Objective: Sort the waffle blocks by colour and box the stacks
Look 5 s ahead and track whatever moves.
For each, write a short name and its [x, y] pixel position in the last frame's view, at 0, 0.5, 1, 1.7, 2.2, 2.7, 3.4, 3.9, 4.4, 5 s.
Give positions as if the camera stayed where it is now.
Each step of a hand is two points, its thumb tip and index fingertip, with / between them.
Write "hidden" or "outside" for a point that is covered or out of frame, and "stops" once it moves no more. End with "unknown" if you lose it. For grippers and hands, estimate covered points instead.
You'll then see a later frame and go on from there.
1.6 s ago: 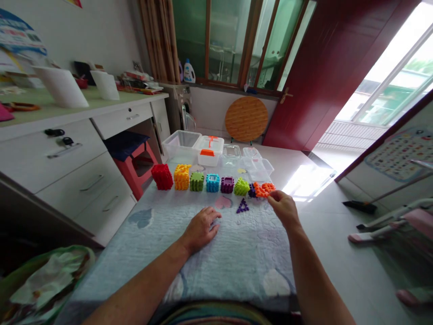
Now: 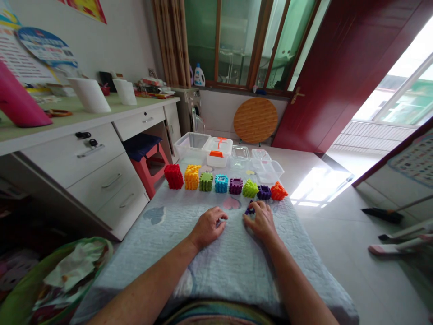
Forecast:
dark purple triangular waffle block: [250, 210] [243, 211] [243, 210] [264, 189] [264, 187] [264, 187] hidden hidden hidden hidden
right hand: [247, 215]/[247, 208] [245, 216]/[247, 212] [247, 215]/[250, 215] [267, 193]/[270, 197] [264, 190]/[267, 194] [265, 191]/[267, 194] [260, 213]/[259, 217] [260, 212]/[260, 216] [279, 182]/[275, 179] [277, 172]/[275, 174]

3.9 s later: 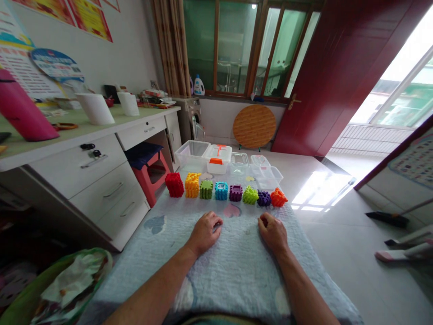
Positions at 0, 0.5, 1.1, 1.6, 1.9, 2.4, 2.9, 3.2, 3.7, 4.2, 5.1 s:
stack of orange waffle blocks: [279, 196] [279, 196] [279, 196] [279, 196] [279, 196] [278, 195] [275, 195] [275, 194] [256, 196] [231, 222] [231, 228]
small square clear plastic tub: [271, 177] [271, 177] [274, 174] [247, 206] [231, 222] [235, 221] [235, 220] [235, 220] [235, 222] stops
left hand: [219, 228]/[222, 227] [219, 228]/[223, 227] [218, 226]/[222, 226] [216, 215]/[217, 204] [219, 223]/[221, 204] [229, 233]/[227, 210] [230, 233]/[225, 223] [231, 234]/[225, 229] [234, 245]/[218, 199] [237, 248]/[223, 202] [236, 248]/[222, 203]
right hand: [260, 219]/[260, 223] [277, 188]/[274, 185] [276, 178]/[274, 180] [261, 216]/[258, 219] [253, 230]/[244, 225] [278, 207]/[276, 184] [280, 203]/[273, 193] [280, 201]/[273, 193] [260, 205]/[250, 197] [233, 233]/[228, 222] [267, 190]/[264, 184]

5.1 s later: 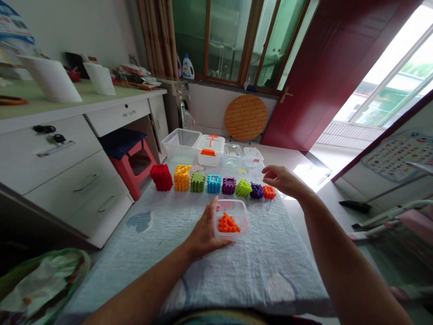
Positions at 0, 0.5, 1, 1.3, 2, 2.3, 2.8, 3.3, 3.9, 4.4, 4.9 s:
stack of orange waffle blocks: [269, 192] [271, 193] [272, 193] [255, 195] [224, 220] [225, 222] [227, 220] [232, 220] [232, 220] [233, 220] [229, 220]

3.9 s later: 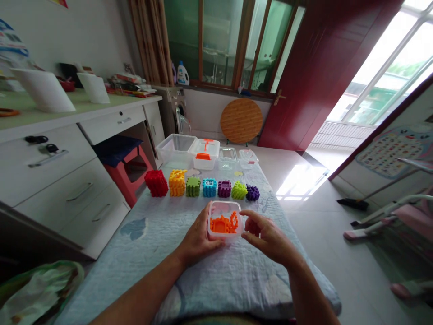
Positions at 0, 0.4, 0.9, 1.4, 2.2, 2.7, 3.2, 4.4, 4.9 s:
stack of orange waffle blocks: [220, 227] [220, 227] [220, 227] [220, 227] [255, 195] [263, 175] [259, 180] stops
stack of orange waffle blocks: [228, 222] [228, 223] [224, 223] [224, 223] [257, 191] [264, 170] [261, 174] stops
small square clear plastic tub: [225, 220] [226, 221] [225, 221] [226, 221] [259, 191] [267, 169] hidden [262, 175] [262, 175]
clear plastic box with pink latches: [248, 159] [248, 159] [248, 159] [248, 159] [248, 159] [248, 159] [248, 159] [247, 157] [253, 145]
clear plastic lid with handle: [248, 154] [248, 154] [248, 154] [248, 154] [248, 154] [248, 154] [248, 154] [247, 152] [253, 141]
left hand: [223, 242]/[213, 202] [225, 242]/[215, 204] [225, 242]/[215, 203] [225, 241]/[214, 202] [222, 237]/[212, 203] [218, 230]/[213, 203] [214, 227]/[210, 204] [207, 220]/[210, 209] [209, 221]/[211, 210]
right hand: [244, 233]/[237, 218] [235, 223]/[236, 224] [237, 227]/[231, 220] [238, 239]/[234, 224] [275, 207]/[270, 209] [277, 176]/[273, 177] unknown

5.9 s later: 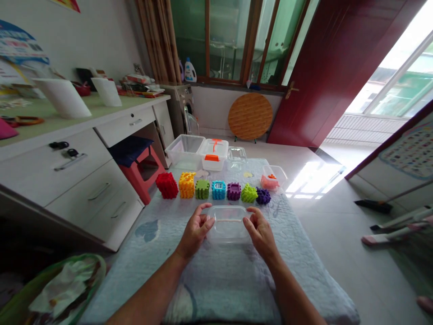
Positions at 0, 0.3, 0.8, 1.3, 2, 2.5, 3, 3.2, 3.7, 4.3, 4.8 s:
clear plastic box with pink latches: [228, 227] [228, 227] [228, 227] [229, 227] [229, 225] [231, 229] [238, 231] [237, 232] [231, 234] stops
clear plastic lid with handle: [228, 220] [228, 221] [228, 221] [229, 222] [229, 220] [237, 219] [284, 227] [281, 243] stops
left hand: [214, 218]/[211, 207] [213, 217]/[213, 208] [211, 217]/[213, 208] [212, 217]/[213, 207] [208, 214]/[213, 207] [210, 215]/[215, 210] [220, 222]/[221, 211] [219, 221]/[219, 211] [212, 217]/[213, 210] stops
right hand: [246, 217]/[246, 211] [246, 215]/[242, 213] [247, 215]/[243, 213] [249, 215]/[242, 212] [255, 213]/[249, 215] [252, 219]/[246, 219] [293, 229]/[289, 229] [286, 236]/[280, 233] [276, 196]/[271, 186] [263, 202]/[257, 183] [264, 202]/[258, 184]

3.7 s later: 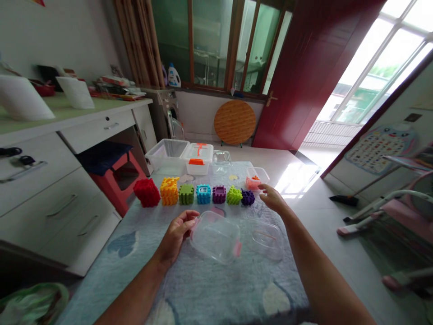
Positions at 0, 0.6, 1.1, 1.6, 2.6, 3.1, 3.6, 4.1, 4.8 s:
clear plastic box with pink latches: [215, 237] [215, 237] [214, 237] [218, 238] [215, 246] [216, 248] [221, 244] stops
stack of dark purple waffle blocks: [248, 195] [245, 193] [247, 194] [247, 198] [208, 246] stops
stack of dark purple waffle blocks: [247, 201] [247, 201] [247, 201] [247, 201] [247, 201] [247, 201] [246, 200] [245, 198] [228, 240]
left hand: [196, 221]/[197, 215] [195, 220]/[196, 215] [195, 220]/[197, 215] [203, 229]/[202, 215] [204, 232]/[203, 227] stops
right hand: [260, 196]/[255, 187] [248, 203]/[241, 185] [248, 203]/[243, 186] [249, 207]/[241, 197] [210, 254]/[210, 241] [221, 243]/[214, 239] [245, 206]/[240, 205] [248, 206]/[243, 195] [236, 252]/[229, 238]

